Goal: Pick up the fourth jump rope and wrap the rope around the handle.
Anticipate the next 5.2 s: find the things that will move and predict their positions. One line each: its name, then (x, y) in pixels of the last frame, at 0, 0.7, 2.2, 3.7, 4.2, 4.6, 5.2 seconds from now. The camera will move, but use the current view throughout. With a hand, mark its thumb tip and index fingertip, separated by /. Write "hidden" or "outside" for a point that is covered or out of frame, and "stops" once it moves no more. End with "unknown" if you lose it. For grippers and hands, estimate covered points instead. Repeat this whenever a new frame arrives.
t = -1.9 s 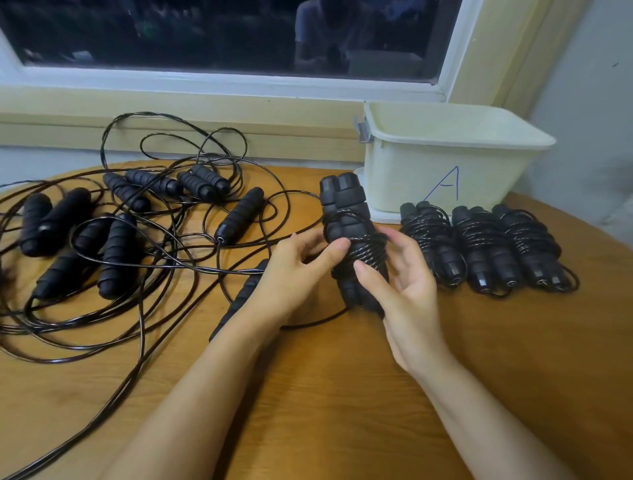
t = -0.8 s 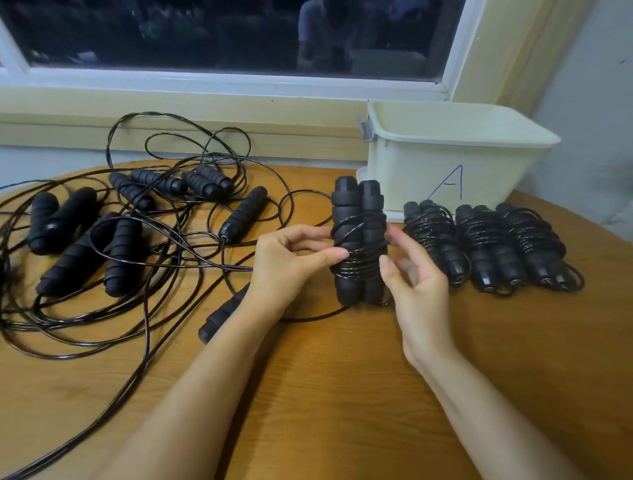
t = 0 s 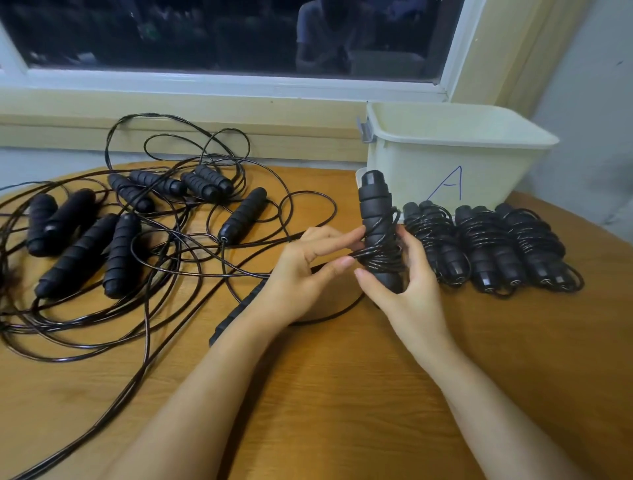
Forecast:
black jump rope with foam handles: (381, 234) (357, 242) (370, 247) (358, 247) (364, 240) (366, 242) (380, 236)
left hand: (350, 252)/(356, 218) (341, 246)/(336, 215) (352, 250)/(333, 218) (341, 244)/(335, 217) (337, 244)/(333, 211) (350, 252)/(335, 218) (363, 264)/(352, 214)
right hand: (351, 272)/(387, 221) (360, 270)/(368, 228) (372, 253)/(391, 214) (358, 267)/(376, 217) (376, 251)/(393, 209) (371, 254)/(394, 209) (355, 273)/(413, 210)

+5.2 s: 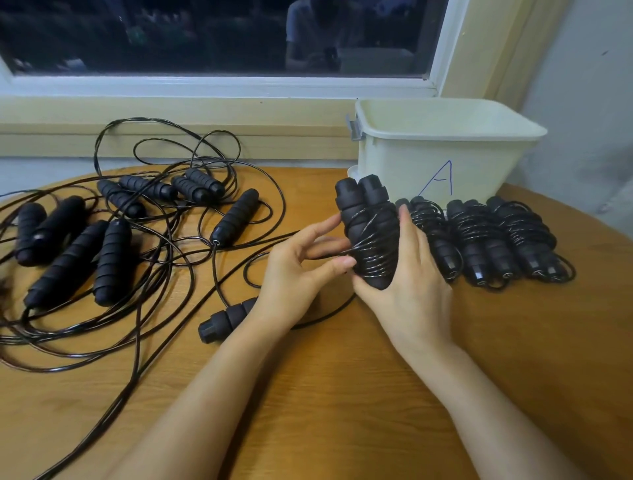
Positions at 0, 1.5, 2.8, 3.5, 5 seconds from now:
black jump rope with foam handles: (370, 234) (351, 239) (362, 235) (347, 249) (353, 249)
left hand: (354, 262)/(341, 212) (316, 238)/(319, 216) (339, 249)/(340, 219) (335, 235)/(332, 218) (327, 239)/(323, 218)
right hand: (347, 271)/(402, 206) (367, 253)/(374, 208) (346, 266)/(372, 214) (340, 274)/(351, 227) (358, 262)/(362, 211)

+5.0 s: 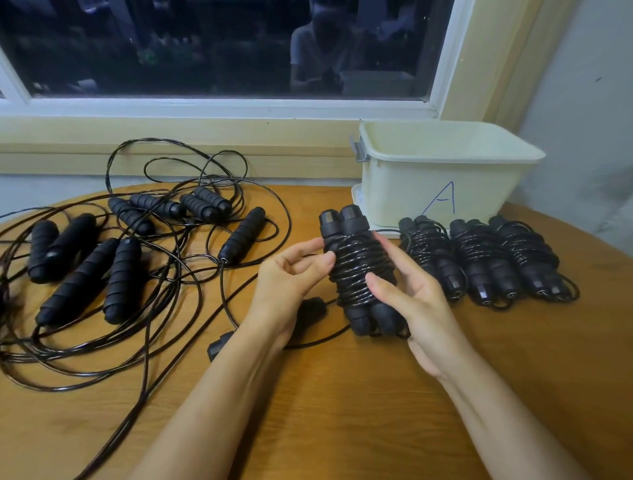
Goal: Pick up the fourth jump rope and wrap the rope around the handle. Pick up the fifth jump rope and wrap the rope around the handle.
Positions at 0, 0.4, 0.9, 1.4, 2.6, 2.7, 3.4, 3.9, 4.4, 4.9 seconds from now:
black jump rope with foam handles: (360, 270) (355, 274) (360, 264) (353, 272) (366, 266) (369, 266) (352, 284) (435, 251) (386, 240) (379, 246)
left hand: (334, 260)/(329, 239) (338, 256)/(325, 243) (354, 263)/(345, 274) (323, 242)/(321, 265) (325, 240)/(354, 254) (328, 243)/(353, 262) (322, 240)/(348, 246) (344, 319)/(351, 284) (266, 257)/(258, 238) (277, 281)/(278, 244)
right hand: (365, 283)/(368, 232) (372, 277)/(368, 237) (343, 293)/(366, 229) (350, 302)/(351, 240) (343, 294)/(376, 223) (343, 295)/(377, 226) (334, 317)/(356, 234) (407, 264)/(457, 213) (368, 248)/(405, 208) (362, 271)/(374, 220)

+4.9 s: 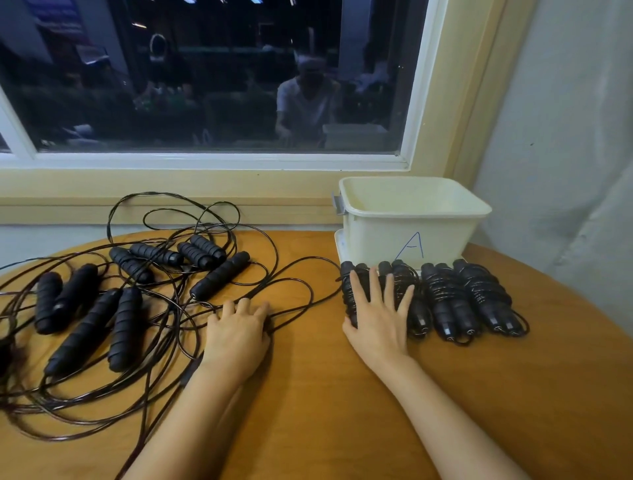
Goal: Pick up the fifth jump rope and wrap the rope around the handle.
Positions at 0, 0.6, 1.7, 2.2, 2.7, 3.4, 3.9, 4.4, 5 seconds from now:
black jump rope with foam handles: (358, 290) (372, 288) (398, 295) stops
black jump rope with foam handles: (220, 277) (220, 277) (207, 274) (248, 293) (277, 420) (269, 417) (282, 433) (284, 435) (273, 441)
left hand: (268, 325)/(269, 290) (265, 324)/(264, 289) (209, 283)/(196, 268) (236, 315)/(240, 294) (246, 398)/(222, 372) (272, 398)/(297, 335) (310, 415)/(294, 360) (286, 426)/(293, 362) (264, 435)/(278, 367)
right hand: (344, 313)/(353, 267) (358, 302)/(367, 263) (282, 352)/(266, 328) (320, 355)/(301, 333) (352, 394)/(352, 361) (289, 424)/(310, 350) (336, 404)/(338, 394) (331, 400)/(327, 394) (330, 398)/(328, 369)

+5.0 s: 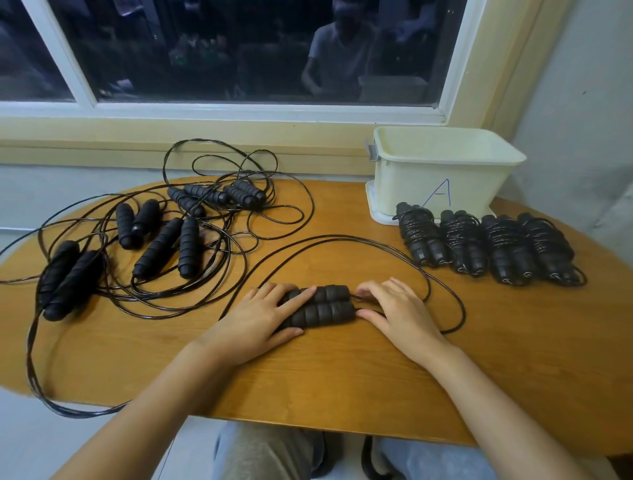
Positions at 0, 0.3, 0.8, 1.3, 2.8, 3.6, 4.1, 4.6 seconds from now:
black jump rope with foam handles: (316, 307) (307, 296) (308, 280) (307, 289) (345, 326) (326, 262) (333, 259) (316, 259)
left hand: (303, 326)/(314, 279) (294, 317)/(303, 275) (308, 289)/(300, 256) (327, 310)/(307, 268) (320, 342)/(324, 294) (320, 291)/(317, 241) (336, 284)/(328, 252) (312, 284)/(307, 231)
right hand: (356, 309)/(355, 288) (363, 298)/(361, 276) (330, 299)/(340, 305) (293, 368)/(306, 371) (360, 264)/(371, 275) (329, 286)/(322, 262) (329, 287)/(329, 254) (370, 304)/(376, 313)

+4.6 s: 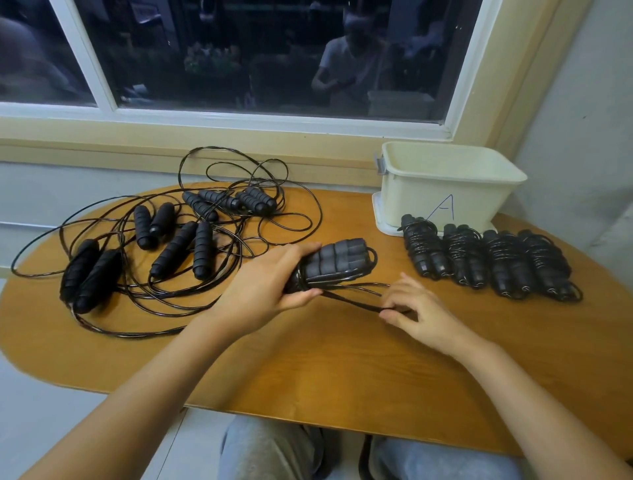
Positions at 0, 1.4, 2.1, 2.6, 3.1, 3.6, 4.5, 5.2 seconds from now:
black jump rope with foam handles: (326, 266) (325, 271) (318, 262) (305, 243) (330, 266) (344, 289) (340, 256) (323, 249)
left hand: (323, 289)/(319, 240) (338, 297)/(310, 249) (325, 283)/(307, 241) (312, 264)/(292, 224) (335, 291)/(323, 242) (338, 316)/(331, 261) (360, 281)/(326, 233) (337, 271)/(309, 237)
right hand: (375, 310)/(381, 319) (337, 327)/(331, 310) (362, 324)/(365, 322) (382, 310)/(390, 317) (394, 288)/(407, 308) (353, 253)/(359, 273) (344, 292)/(343, 306) (364, 306)/(364, 316)

